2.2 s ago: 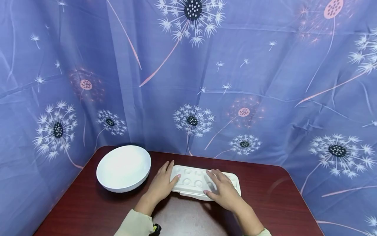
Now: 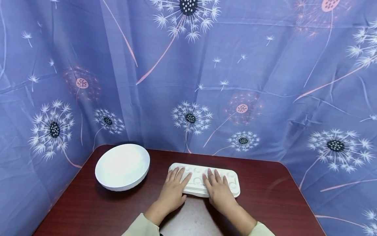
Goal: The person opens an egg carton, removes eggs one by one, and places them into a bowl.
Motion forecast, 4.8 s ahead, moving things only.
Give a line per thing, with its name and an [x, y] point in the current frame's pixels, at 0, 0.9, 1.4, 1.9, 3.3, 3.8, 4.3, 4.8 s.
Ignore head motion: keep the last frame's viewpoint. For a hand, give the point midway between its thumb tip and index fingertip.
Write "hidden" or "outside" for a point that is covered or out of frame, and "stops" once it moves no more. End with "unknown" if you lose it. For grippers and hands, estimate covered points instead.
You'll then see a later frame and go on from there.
left hand: [190, 185] [193, 182] [195, 175] [194, 176] [195, 179] [194, 179] [193, 180] [191, 183]

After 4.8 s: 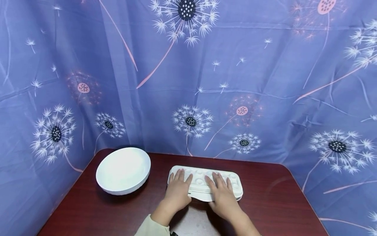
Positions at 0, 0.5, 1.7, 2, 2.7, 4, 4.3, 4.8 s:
white egg carton: [205, 183] [207, 181] [205, 180] [206, 180] [205, 179] [205, 175] [206, 174] [205, 171]
left hand: [192, 186] [188, 182] [177, 165] [174, 164] [174, 164] [171, 163] [172, 163] [174, 164]
right hand: [211, 189] [219, 183] [240, 173] [243, 175] [244, 175] [242, 171] stops

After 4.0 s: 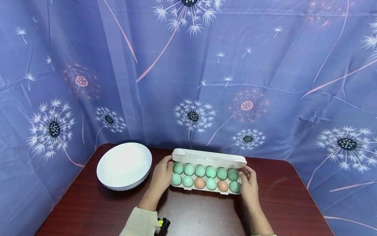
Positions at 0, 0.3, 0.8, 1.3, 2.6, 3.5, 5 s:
left hand: [173, 159] [173, 159] [175, 161] [174, 160] [176, 161] [179, 166] [178, 178]

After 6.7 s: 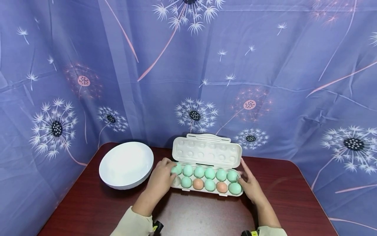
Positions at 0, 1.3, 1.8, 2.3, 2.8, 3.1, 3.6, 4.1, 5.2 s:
pale green egg: [175, 170] [143, 159] [139, 164] [137, 169] [138, 170] [138, 171] [137, 171] [136, 173] [133, 174]
left hand: [178, 169] [147, 158] [142, 163] [140, 168] [140, 170] [140, 171] [139, 172] [137, 172] [137, 168]

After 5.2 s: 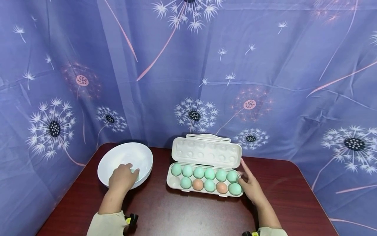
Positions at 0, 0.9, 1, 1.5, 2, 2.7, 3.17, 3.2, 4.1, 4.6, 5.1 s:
pale green egg: [186, 183] [186, 183] [186, 183] [186, 183] [186, 183] [186, 182] [186, 182] [186, 182] [177, 168] [167, 161] [156, 156]
left hand: [136, 169] [156, 161] [161, 162] [181, 173] [188, 180] [190, 180] [190, 181] [190, 181] [180, 167] [171, 159] [160, 154]

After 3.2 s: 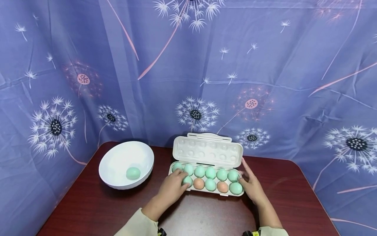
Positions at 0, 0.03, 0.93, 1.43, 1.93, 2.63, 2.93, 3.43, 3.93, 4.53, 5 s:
pale green egg: [187, 181] [187, 181] [178, 167] [168, 160] [157, 155] [145, 152] [142, 155] [141, 159] [142, 162] [143, 165] [144, 165]
left hand: [191, 180] [191, 180] [181, 167] [172, 159] [161, 153] [148, 151] [144, 153] [144, 157] [145, 161] [146, 164] [147, 165]

